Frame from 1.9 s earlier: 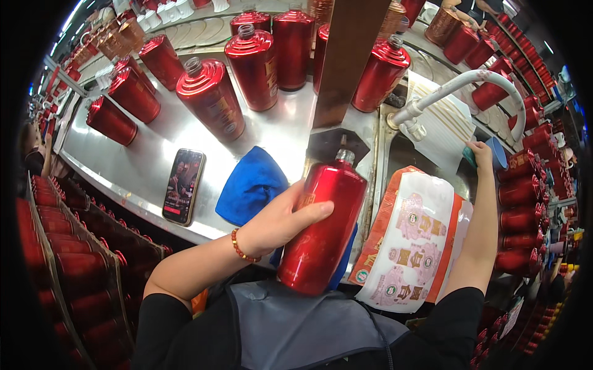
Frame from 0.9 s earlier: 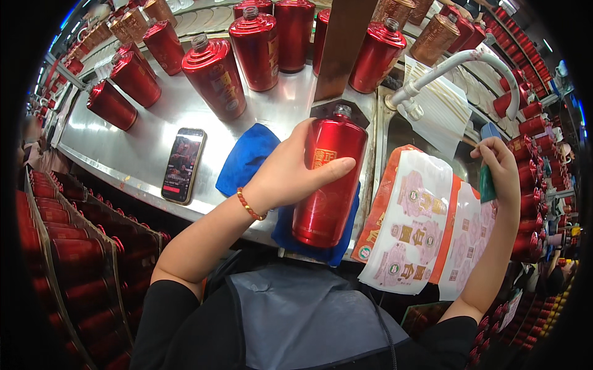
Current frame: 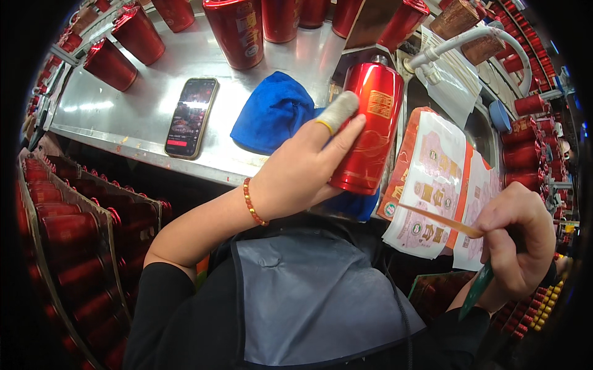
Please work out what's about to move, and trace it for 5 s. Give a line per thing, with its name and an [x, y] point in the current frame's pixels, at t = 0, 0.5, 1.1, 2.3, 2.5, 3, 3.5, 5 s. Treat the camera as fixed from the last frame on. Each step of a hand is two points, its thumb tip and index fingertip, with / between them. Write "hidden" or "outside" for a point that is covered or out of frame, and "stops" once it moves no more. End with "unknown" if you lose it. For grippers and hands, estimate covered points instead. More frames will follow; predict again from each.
thin gold strip: [440, 220] [407, 275] hidden [360, 192] [355, 190] [356, 185] [363, 190] [354, 197]
green scraper: [476, 290] [461, 332] [395, 274] [397, 242] [398, 241] [403, 237] [404, 238] [401, 244]
left hand: [342, 185]/[363, 114] [375, 290]/[397, 268] [369, 240]/[376, 230] [334, 188]/[328, 185] [320, 177]/[317, 172] [337, 225]/[353, 208] [320, 217]/[336, 192] [345, 202]/[345, 136]
right hand: [485, 230]/[485, 223] [463, 283]/[462, 282] [379, 244]/[382, 203] [380, 199]/[386, 200] [384, 198]/[389, 200] [391, 197]/[396, 199] [388, 196]/[396, 199] [382, 203]/[385, 207]

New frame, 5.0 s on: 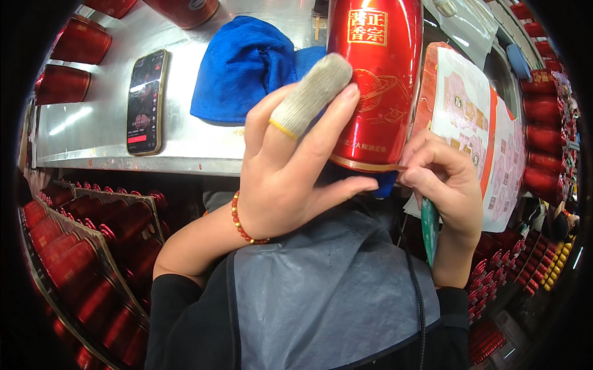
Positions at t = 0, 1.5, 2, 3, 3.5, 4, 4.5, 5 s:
red bottle with gold lettering: [372, 79] [370, 70] [370, 77] [370, 83] [363, 81] [357, 82] stops
thin gold strip: [366, 167] [374, 168] [356, 164] [363, 169] [353, 166] [357, 168] [356, 166] [351, 165]
green scraper: [430, 229] [436, 236] [423, 223] [423, 227] [419, 214] [405, 225] [401, 224] [400, 224]
left hand: [354, 173]/[346, 87] [353, 156]/[387, 102] [346, 156]/[342, 75] [355, 159]/[367, 76] [342, 177]/[311, 68] [349, 167]/[302, 71] [346, 167]/[302, 69] [350, 170]/[298, 73]
right hand: [404, 175]/[408, 178] [410, 177]/[418, 177] [400, 165]/[402, 168] [397, 166]/[400, 170] [395, 154]/[396, 120] [377, 172]/[387, 105] [372, 169]/[385, 105] [371, 169]/[383, 106]

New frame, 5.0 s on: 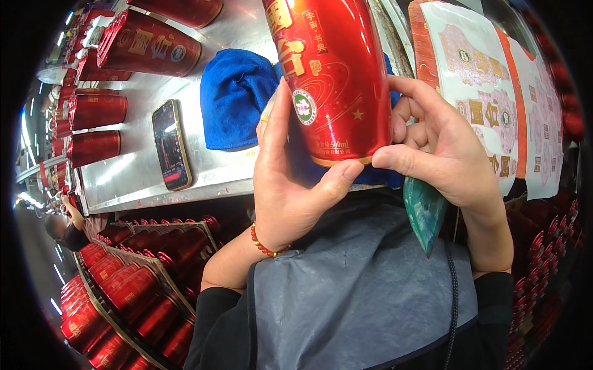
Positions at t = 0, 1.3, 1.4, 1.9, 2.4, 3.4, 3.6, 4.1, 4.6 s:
red bottle with gold lettering: [331, 74] [337, 56] [336, 56] [338, 54] [334, 53] [328, 60] [331, 63] [331, 60] [341, 60]
thin gold strip: [357, 160] [371, 147] [372, 146] [377, 142] [373, 138] [352, 146] [353, 148] [370, 148] [366, 149]
green scraper: [423, 213] [421, 49] [417, 48] [426, 58] [405, 61] [431, 181] [442, 135] [419, 121] [434, 114]
left hand: [355, 166]/[283, 85] [331, 187]/[345, 173] [334, 186]/[348, 173] [338, 183]/[352, 170] [341, 182]/[356, 170] [372, 161]/[280, 65] [364, 152]/[298, 63] [348, 184]/[359, 172] [337, 186]/[328, 164]
right hand: [378, 160]/[379, 88] [346, 12]/[345, 23] [336, 15]/[340, 18] [330, 19]/[330, 17] [310, 37]/[331, 12] [381, 128]/[374, 80] [391, 77]/[373, 58] [338, 73]/[337, 37] [354, 68]/[352, 43]

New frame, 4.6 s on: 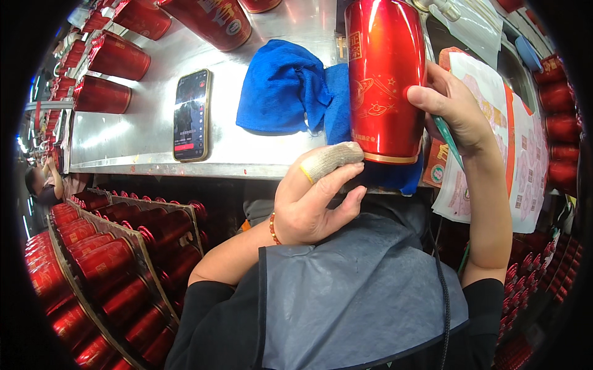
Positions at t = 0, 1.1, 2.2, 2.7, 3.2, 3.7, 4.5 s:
red bottle with gold lettering: [386, 81] [395, 79] [384, 78] [384, 80] [378, 74] [379, 77] [369, 72]
green scraper: [448, 141] [460, 138] [468, 130] [440, 140] [429, 139] [422, 142] [410, 90]
left hand: [356, 187]/[359, 163] [358, 189]/[367, 167] [384, 157]/[375, 103] [361, 181]/[373, 174] [372, 175]/[384, 160] [390, 165]/[369, 96] [374, 189]/[404, 175]
right hand: [405, 91]/[393, 70] [416, 88]/[403, 70] [427, 72]/[416, 53] [390, 87]/[391, 55] [376, 89]/[393, 49] [373, 90]/[387, 48] [357, 43]/[379, 33]

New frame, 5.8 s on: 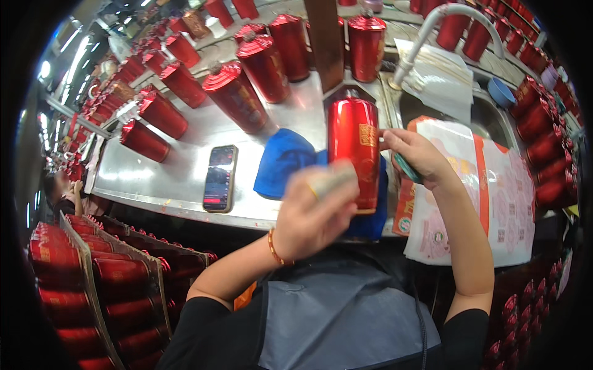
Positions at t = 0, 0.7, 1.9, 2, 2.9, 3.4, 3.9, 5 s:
red bottle with gold lettering: [353, 153] [351, 149] [190, 75] [208, 69] [224, 61] [224, 61] [224, 61] hidden
green scraper: [406, 168] [391, 162] [482, 185] [487, 189] outside [363, 3] outside [414, 181]
red bottle: hidden [235, 10] [235, 10] [235, 10] [235, 10] outside outside [355, 160]
left hand: [345, 205]/[351, 177] [380, 230]/[382, 218] [201, 61]/[174, 60] [221, 55]/[193, 55] [210, 73]/[191, 69] [193, 119]/[183, 100] [256, 163]/[238, 115] [362, 143]/[352, 122]
right hand: [383, 130]/[374, 140] [351, 137]/[364, 118] [465, 141]/[447, 136] [474, 145]/[457, 141] outside outside outside [376, 142]/[375, 124]

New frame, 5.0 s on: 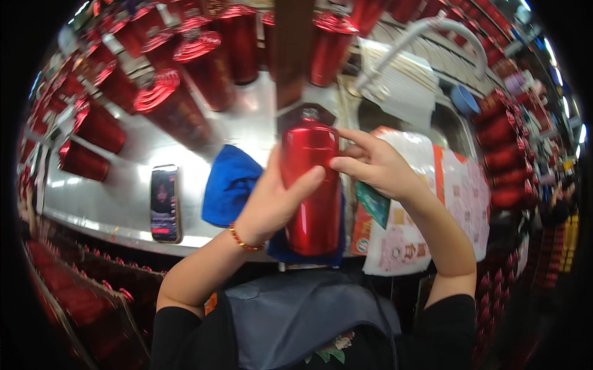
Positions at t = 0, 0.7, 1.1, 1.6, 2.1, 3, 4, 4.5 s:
green scraper: [373, 203] [444, 184] [434, 153] [431, 155] [421, 254] [356, 181] [363, 252] [363, 256]
red bottle: [311, 187] [304, 186] [305, 185] [315, 188] [297, 188] [311, 186] stops
pink decal with gold characters: hidden [400, 174] [397, 163] [408, 150] [364, 253] [329, 191] [329, 186] [325, 184]
left hand: [321, 170]/[306, 138] [307, 200]/[272, 144] [307, 208]/[270, 152] [325, 210]/[285, 147] [274, 244]/[258, 135] [324, 222]/[277, 155] [305, 211]/[282, 164] [312, 178]/[283, 140]
right hand: [334, 164]/[331, 137] [422, 170]/[430, 142] [409, 143]/[406, 129] [417, 123]/[416, 120] [402, 209]/[401, 203] [324, 144]/[321, 138] [327, 220]/[342, 158] [325, 224]/[338, 164]

